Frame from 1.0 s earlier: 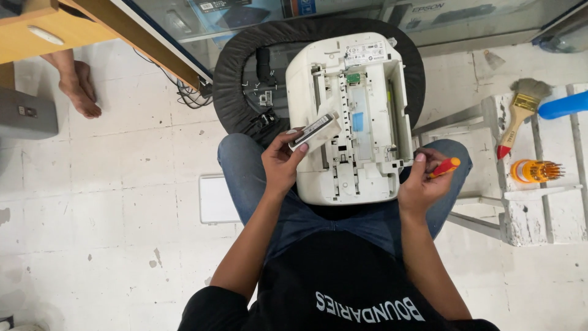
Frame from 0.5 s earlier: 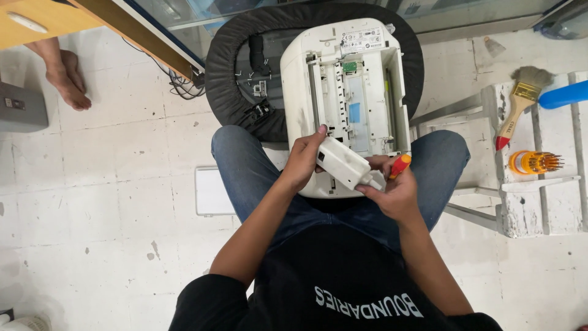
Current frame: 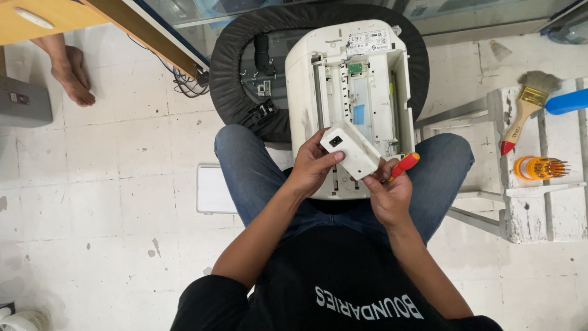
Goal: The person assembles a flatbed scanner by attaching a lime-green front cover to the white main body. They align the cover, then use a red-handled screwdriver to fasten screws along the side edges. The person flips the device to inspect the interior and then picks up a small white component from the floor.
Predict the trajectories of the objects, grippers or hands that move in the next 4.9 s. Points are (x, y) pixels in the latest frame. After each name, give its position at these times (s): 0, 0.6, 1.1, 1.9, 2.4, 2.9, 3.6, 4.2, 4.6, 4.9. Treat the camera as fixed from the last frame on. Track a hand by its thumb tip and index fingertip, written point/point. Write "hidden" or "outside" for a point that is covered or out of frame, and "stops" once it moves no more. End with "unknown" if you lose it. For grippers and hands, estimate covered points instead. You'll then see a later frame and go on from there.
white plastic housing with black power adapter: (352, 152) (332, 156) (328, 155) (330, 158) (339, 158) (345, 159) (343, 157) (344, 147) (353, 148) (357, 150)
red and yellow screwdriver: (403, 165) (384, 211) (397, 212) (402, 201) (375, 195) (372, 189) (398, 148) (382, 176) (382, 156) (374, 160)
left hand: (342, 153)/(340, 128) (304, 132)/(343, 122) (300, 130)/(344, 120) (315, 131)/(335, 137) (331, 131)/(338, 129) (345, 135)/(342, 125) (336, 132)/(347, 139) (330, 128)/(337, 128) (367, 152)/(351, 114) (370, 159)/(356, 116)
right hand: (364, 177)/(388, 179) (344, 185)/(372, 202) (350, 191)/(380, 201) (373, 184)/(382, 179) (348, 189)/(355, 173) (351, 179)/(358, 167) (390, 148)/(398, 146) (360, 166)/(364, 158) (368, 153)/(357, 158) (368, 149)/(346, 153)

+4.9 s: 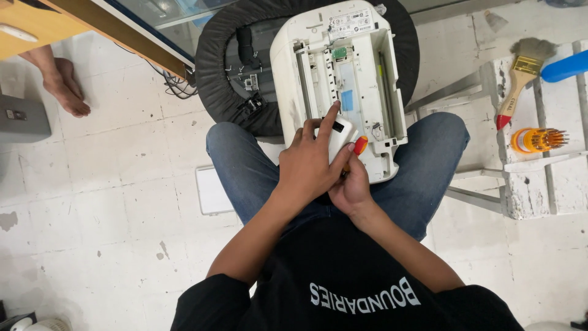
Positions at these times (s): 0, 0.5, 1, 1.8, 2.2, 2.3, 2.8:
white plastic housing with black power adapter: (340, 139) (337, 136) (320, 148) (321, 158) (322, 152) (327, 157) (317, 164)
red and yellow screwdriver: (359, 147) (362, 150) (349, 164) (353, 156) (357, 150) (373, 144) (350, 143)
left hand: (352, 146)/(335, 103) (345, 136)/(327, 115) (314, 143)/(320, 128) (309, 145)/(315, 129) (333, 166)/(311, 118) (331, 165)/(316, 123) (322, 147)/(326, 134)
right hand: (352, 137)/(330, 143) (351, 145)/(340, 166) (338, 158)/(337, 142) (340, 152)/(341, 128) (348, 148)/(342, 131) (352, 143)/(346, 129) (325, 146)/(335, 134)

